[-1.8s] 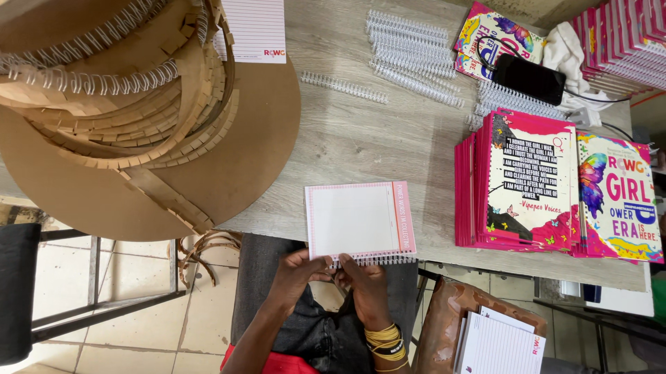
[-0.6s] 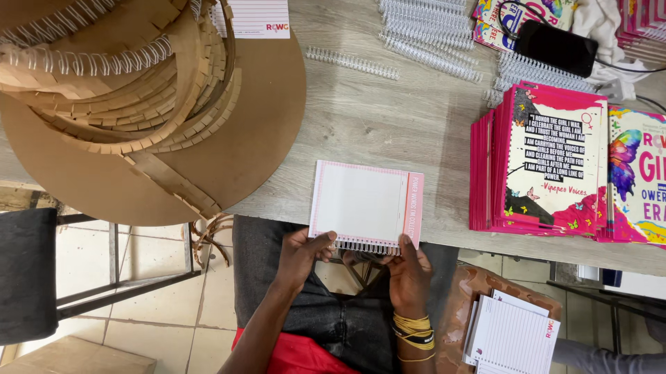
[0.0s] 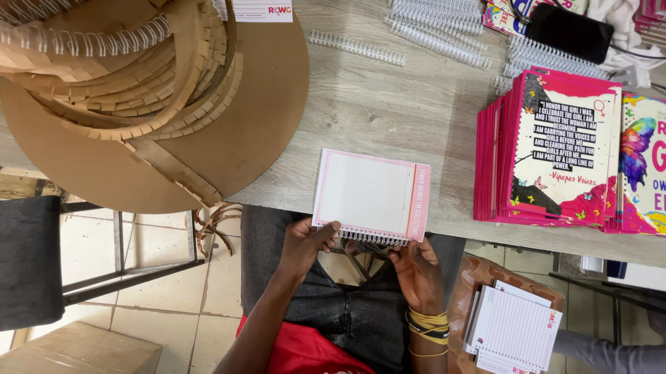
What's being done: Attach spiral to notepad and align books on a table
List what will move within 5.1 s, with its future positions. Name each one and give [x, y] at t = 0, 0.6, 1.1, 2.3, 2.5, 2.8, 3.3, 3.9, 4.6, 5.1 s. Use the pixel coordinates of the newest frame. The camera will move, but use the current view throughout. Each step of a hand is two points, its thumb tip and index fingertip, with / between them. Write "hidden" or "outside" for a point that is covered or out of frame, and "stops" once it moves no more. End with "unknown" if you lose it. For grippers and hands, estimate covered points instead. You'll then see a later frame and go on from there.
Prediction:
pink-bordered notepad: [371, 195] [367, 193] [366, 193] [377, 203] [386, 218] [375, 218] [443, 158] [378, 162] stops
white spiral coil: [373, 238] [369, 235] [370, 234] [423, 234] [435, 246] [421, 246] [482, 217] [364, 202] stops
butterfly Girl Power cover: [645, 164] [645, 164] [645, 164] [645, 164] [645, 164] [645, 164] [645, 164] [645, 164] outside outside
left hand: [338, 231]/[335, 237] [337, 228]/[332, 239] [339, 234]/[332, 239] [344, 257]/[340, 226] [339, 262]/[333, 227] [326, 256]/[341, 258] [312, 236]/[300, 209] [338, 246]/[341, 242] [539, 271]/[547, 271] [522, 210]/[539, 196]
right hand: [414, 251]/[414, 249] [411, 238]/[397, 259] [414, 229]/[396, 252] [407, 241]/[408, 223] [437, 241]/[434, 220] [428, 239]/[423, 221] [460, 223]/[470, 191] [462, 222]/[461, 208] [625, 234]/[635, 227] [627, 233]/[634, 229]

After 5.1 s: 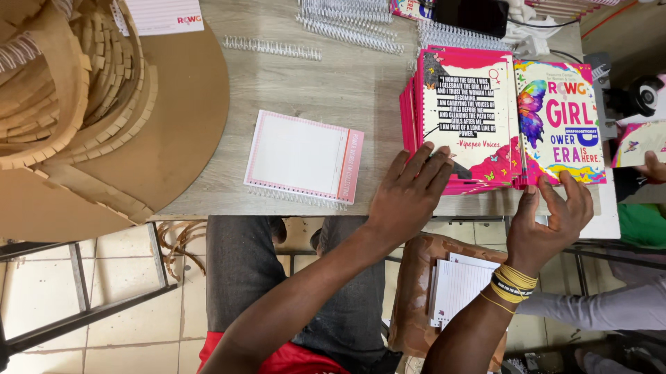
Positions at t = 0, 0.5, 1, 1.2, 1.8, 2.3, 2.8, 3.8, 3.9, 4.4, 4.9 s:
butterfly Girl Power cover: [560, 123] [561, 125] [562, 124] [565, 123] [568, 124] [565, 131] [568, 122] [565, 121] [566, 119] [574, 122] [578, 125]
left hand: [438, 184]/[450, 169] [438, 183]/[448, 175] [433, 185]/[450, 174] [434, 184]/[449, 174] [433, 187]/[449, 174] [428, 186]/[447, 176] stops
right hand: [536, 191]/[541, 187] [536, 194]/[542, 192] [546, 188]/[548, 194] [568, 190]/[559, 197] [569, 172]/[624, 171] [549, 196]/[587, 199] [525, 187]/[551, 161] [567, 159]/[616, 155] [566, 161]/[619, 150] [550, 177]/[577, 157] [599, 168]/[638, 169]

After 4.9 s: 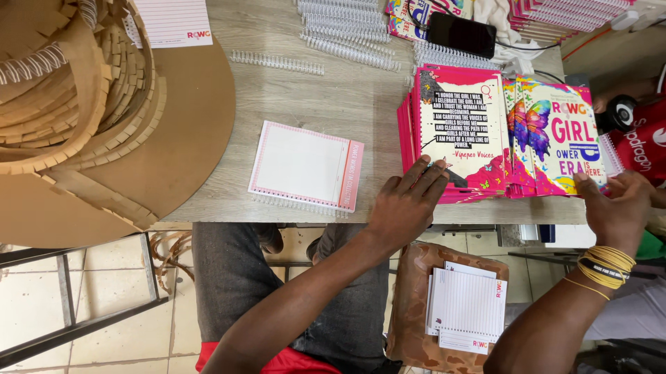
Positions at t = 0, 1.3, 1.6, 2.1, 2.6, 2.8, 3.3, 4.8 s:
pink-bordered notepad: [306, 166] [306, 166] [306, 166] [301, 172] [315, 197] [318, 196] [263, 195] [270, 202]
white spiral coil: [300, 206] [300, 206] [300, 206] [309, 212] [327, 231] [331, 233] [298, 197] [301, 204]
pink cover with quote: [462, 128] [417, 201] [359, 175] [337, 171] [408, 198] [401, 208] [399, 190] [345, 205]
butterfly Girl Power cover: [563, 138] [434, 138] [366, 165] [341, 158] [451, 204] [449, 205] hidden hidden
left hand: [427, 196]/[445, 181] [386, 226]/[365, 189] [324, 184]/[320, 164] [293, 182]/[285, 178] [288, 250]/[272, 271] [296, 245]/[301, 251] [297, 245]/[302, 257] [296, 251]/[304, 238]
right hand: [583, 178]/[619, 179] [435, 248]/[431, 219] [376, 201]/[379, 173] [351, 192]/[350, 176] [388, 215]/[404, 192] [386, 223]/[405, 189] [396, 236]/[407, 211] [364, 242]/[357, 231]

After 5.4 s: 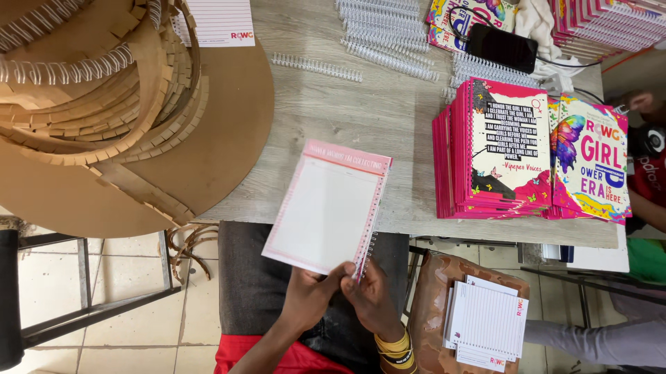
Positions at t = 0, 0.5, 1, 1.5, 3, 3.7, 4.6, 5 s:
pink-bordered notepad: [328, 209] [349, 215] [457, 248] [647, 276] [590, 242] stops
white spiral coil: [375, 223] [390, 222] hidden hidden hidden hidden hidden hidden
pink cover with quote: [366, 182] [358, 158] [406, 257] [661, 222] hidden hidden hidden hidden
pink-bordered notepad: hidden hidden hidden hidden [504, 310] [382, 241] [378, 200] [366, 186]
left hand: [352, 272]/[350, 269] [324, 263]/[322, 287] [336, 268]/[335, 281] [323, 239]/[327, 238] [379, 293]/[383, 267] [357, 266]/[356, 264] [338, 203]/[341, 196] [336, 212]/[334, 211]
right hand: [348, 283]/[343, 269] [372, 267]/[367, 255] [483, 293]/[476, 259] outside [547, 330]/[524, 307] [466, 295]/[443, 281] [387, 217]/[392, 197] [374, 216]/[370, 210]

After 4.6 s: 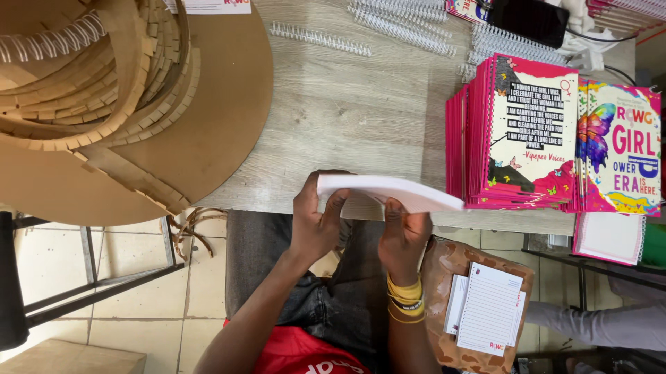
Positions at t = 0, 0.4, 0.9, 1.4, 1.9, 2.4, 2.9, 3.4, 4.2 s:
pink-bordered notepad: [387, 191] [374, 175] [368, 209] [363, 212] [370, 183] [363, 179] [367, 178] [337, 188] [337, 186]
white spiral coil: [321, 38] [321, 38] [321, 38] [321, 38] [321, 38] [321, 38] [321, 38] [321, 38] [370, 105]
left hand: [344, 195]/[347, 188] [341, 204]/[339, 202] [329, 221]/[348, 214] [320, 195]/[301, 174] [340, 185]/[336, 165] [321, 177]/[323, 173] [316, 189]/[315, 199] [299, 227]/[311, 220] [302, 224]/[313, 229]
right hand: [395, 209]/[401, 187] [382, 208]/[377, 201] [442, 216]/[412, 195] [408, 222]/[408, 211] [416, 196]/[419, 186] [402, 199]/[404, 194] [414, 192]/[407, 183] [408, 162]/[403, 148] [371, 148]/[371, 148]

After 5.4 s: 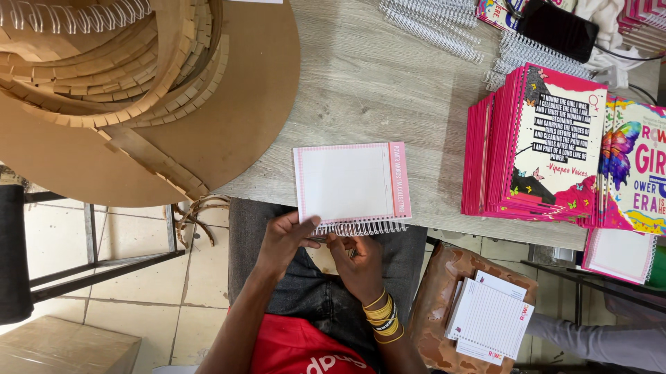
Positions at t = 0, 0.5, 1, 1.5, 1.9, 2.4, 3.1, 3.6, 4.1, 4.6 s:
pink-bordered notepad: [352, 184] [353, 185] [353, 183] [351, 185] [352, 188] [354, 186] [354, 187] [353, 160] [366, 133] [373, 133]
white spiral coil: [360, 228] [365, 226] [365, 223] [361, 227] [354, 232] [355, 230] [353, 230] [377, 192] [390, 166] [400, 169]
left hand: [316, 226]/[321, 225] [326, 232]/[326, 227] [326, 233]/[326, 235] [321, 228]/[319, 234] [318, 227]/[316, 235] [318, 225]/[315, 235] [318, 224]/[313, 230] [322, 210]/[338, 228] [342, 192]/[382, 216] [471, 236]/[473, 237]
right hand: [339, 243]/[336, 235] [339, 237]/[335, 244] [335, 227]/[336, 247] [364, 228]/[364, 244] [391, 228]/[391, 244] [396, 227]/[386, 247] [387, 227]/[379, 242] [404, 210]/[392, 199] [629, 261]/[646, 242] [611, 229]/[617, 220]

